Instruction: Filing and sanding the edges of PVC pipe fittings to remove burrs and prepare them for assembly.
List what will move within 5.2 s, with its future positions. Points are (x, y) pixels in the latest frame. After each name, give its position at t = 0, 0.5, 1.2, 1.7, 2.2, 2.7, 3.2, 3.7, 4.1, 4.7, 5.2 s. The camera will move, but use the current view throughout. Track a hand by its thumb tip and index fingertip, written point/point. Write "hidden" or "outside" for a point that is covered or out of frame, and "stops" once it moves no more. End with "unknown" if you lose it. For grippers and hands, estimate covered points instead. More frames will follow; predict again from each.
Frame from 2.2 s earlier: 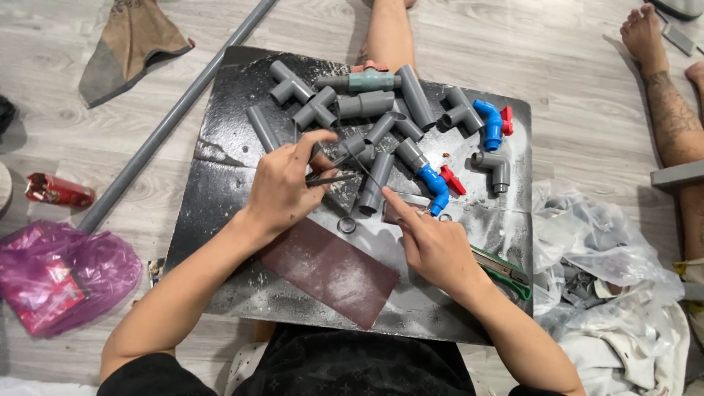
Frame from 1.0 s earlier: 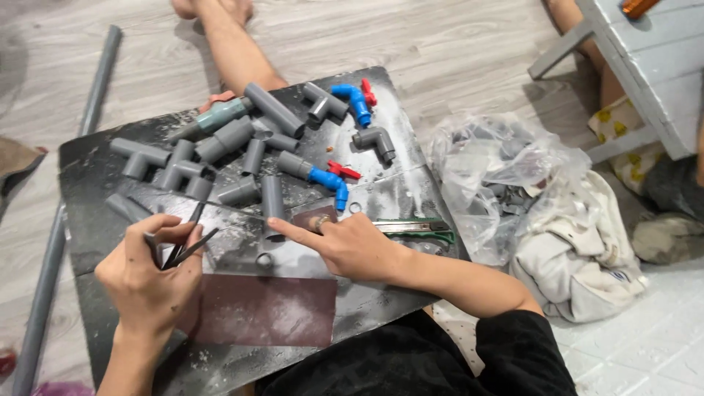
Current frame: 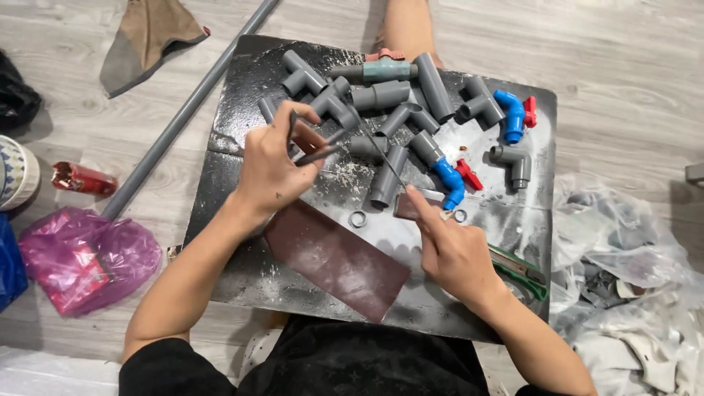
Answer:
gray PVC pipe piece split into prongs: (321, 144) (321, 143) (324, 143) (355, 181) (343, 179) (324, 148) (365, 171) (364, 176) (345, 179) (322, 151) (340, 171)
hacksaw blade: (381, 152) (373, 159) (375, 156) (371, 169) (369, 167) (372, 163) (386, 157) (380, 164) (367, 162) (364, 164) (371, 167)
left hand: (328, 148)/(318, 124) (326, 142)/(317, 120) (328, 143)/(322, 121) (353, 185)/(355, 167) (350, 179)/(353, 164) (333, 145)/(330, 136) (366, 176)/(368, 167) (366, 177)/(368, 157) (349, 174)/(346, 160) (324, 148)/(321, 140) (341, 167)/(341, 160)
right hand: (426, 225)/(405, 186) (423, 219)/(401, 183) (426, 220)/(404, 186) (422, 225)/(396, 188) (419, 226)/(395, 189) (425, 227)/(401, 188) (446, 226)/(415, 186) (431, 230)/(406, 186) (422, 226)/(394, 186) stops

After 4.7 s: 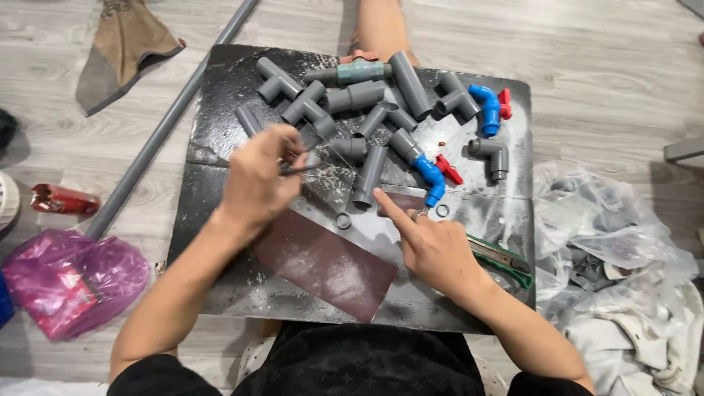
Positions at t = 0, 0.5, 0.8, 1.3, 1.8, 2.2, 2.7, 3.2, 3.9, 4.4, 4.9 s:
gray PVC pipe piece split into prongs: (303, 155) (323, 174) (297, 153) (329, 174) (294, 152) (337, 191) (319, 176) (306, 160) (297, 155) (300, 151) (309, 156)
left hand: (304, 152)/(301, 144) (324, 170)/(323, 163) (303, 151)/(295, 145) (332, 188)/(331, 176) (299, 147)/(287, 141) (336, 188)/(334, 184) (324, 171)/(324, 168) (308, 161)/(306, 158) (307, 153)/(299, 152) (310, 150)/(296, 152) (313, 154)/(308, 136)

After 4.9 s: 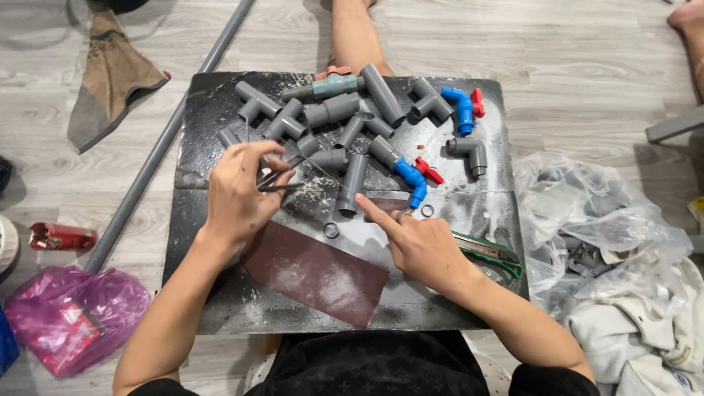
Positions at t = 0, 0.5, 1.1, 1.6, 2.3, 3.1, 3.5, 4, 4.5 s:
gray PVC pipe piece split into prongs: (284, 169) (302, 189) (306, 194) (307, 193) (299, 188) (276, 173) (274, 170) (273, 167) (266, 169)
hacksaw blade: (327, 176) (325, 170) (316, 175) (320, 175) (319, 175) (321, 180) (319, 176) (357, 142) (331, 157)
left hand: (288, 167)/(279, 150) (315, 191)/(308, 181) (312, 194)/(300, 188) (312, 191)/(304, 189) (304, 186)/(293, 184) (278, 169)/(275, 170) (282, 164)/(268, 165) (281, 165)/(259, 157) (283, 169)/(248, 151)
right hand: (395, 228)/(361, 194) (395, 229)/(359, 195) (384, 234)/(347, 200) (384, 230)/(349, 196) (382, 226)/(346, 195) (383, 233)/(350, 200) (381, 230)/(349, 197) (392, 207)/(373, 165) (380, 207)/(368, 182)

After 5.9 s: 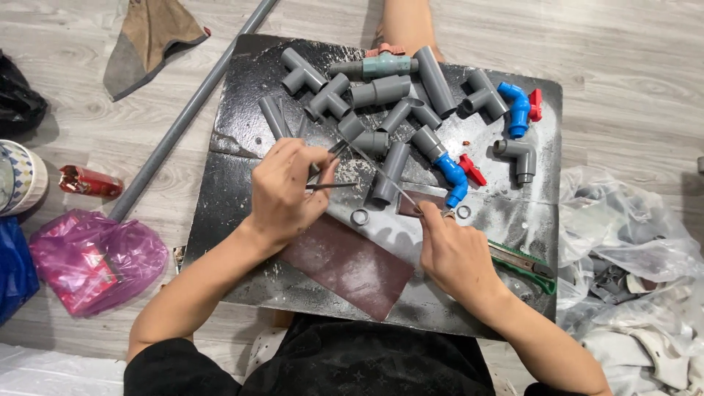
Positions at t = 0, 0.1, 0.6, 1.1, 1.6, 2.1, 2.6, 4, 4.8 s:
gray PVC pipe piece split into prongs: (328, 157) (346, 184) (352, 183) (348, 181) (319, 150) (337, 172) (363, 193) (340, 175) (343, 174)
left hand: (332, 156)/(329, 164) (353, 181)/(355, 188) (342, 180)/(350, 187) (351, 177)/(350, 181) (326, 145)/(319, 149) (341, 166)/(339, 168) (368, 188)/(365, 187) (351, 174)/(336, 157) (350, 177)/(347, 169)

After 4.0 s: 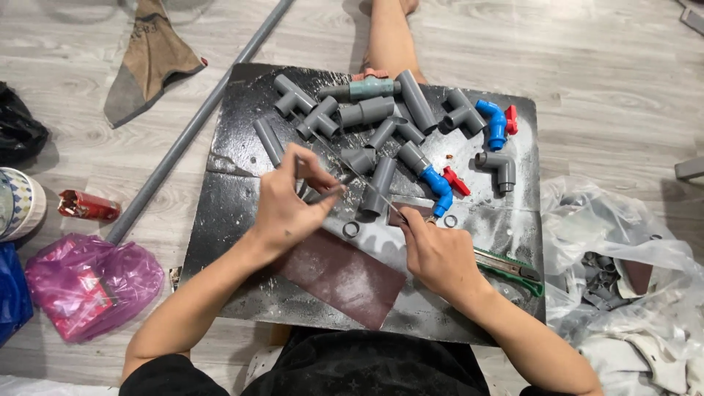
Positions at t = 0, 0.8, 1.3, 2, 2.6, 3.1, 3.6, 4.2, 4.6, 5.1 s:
gray PVC pipe piece split into prongs: (330, 185) (333, 184) (336, 190) (307, 163) (322, 189) (350, 200) (346, 198) (312, 168) (328, 183) (340, 192)
left hand: (341, 184)/(326, 168) (340, 187)/(337, 179) (339, 188)/(334, 184) (318, 161)/(303, 168) (338, 189)/(332, 190) (353, 196)/(341, 202) (349, 199)/(346, 201) (320, 167)/(310, 168) (334, 184)/(328, 187) (346, 201)/(342, 199)
right hand: (406, 223)/(405, 213) (407, 222)/(409, 217) (405, 226)/(407, 223) (412, 226)/(413, 225) (405, 228)/(408, 225) (406, 228)/(411, 231) (405, 226)/(409, 231) (409, 225)/(413, 224) stops

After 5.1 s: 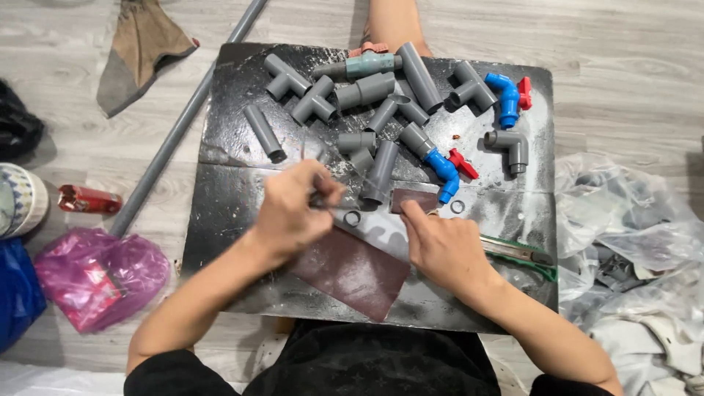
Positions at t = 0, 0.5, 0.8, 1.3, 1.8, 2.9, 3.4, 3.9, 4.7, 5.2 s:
gray PVC pipe piece split into prongs: (332, 185) (335, 183) (337, 183) (323, 178) (293, 156) (300, 151) (313, 165) (341, 187) (328, 184) (327, 179)
hacksaw blade: (365, 175) (360, 175) (362, 174) (360, 175) (360, 173) (360, 175) (358, 174) (359, 174) (384, 121) (378, 162)
left hand: (339, 193)/(333, 192) (339, 182)/(329, 180) (340, 178)/(330, 183) (331, 177)/(323, 174) (295, 152)/(294, 156) (302, 146)/(296, 149) (319, 163)/(305, 172) (342, 188)/(338, 185) (339, 183)/(320, 153) (337, 181)/(313, 150)
right hand: (407, 219)/(414, 220) (403, 216)/(408, 219) (405, 214)/(407, 218) (403, 216)/(407, 216) (408, 216)/(412, 215) (404, 218)/(410, 223) (406, 218)/(408, 218) (402, 217)/(407, 219) (420, 199)/(415, 200) (410, 209)/(408, 208)

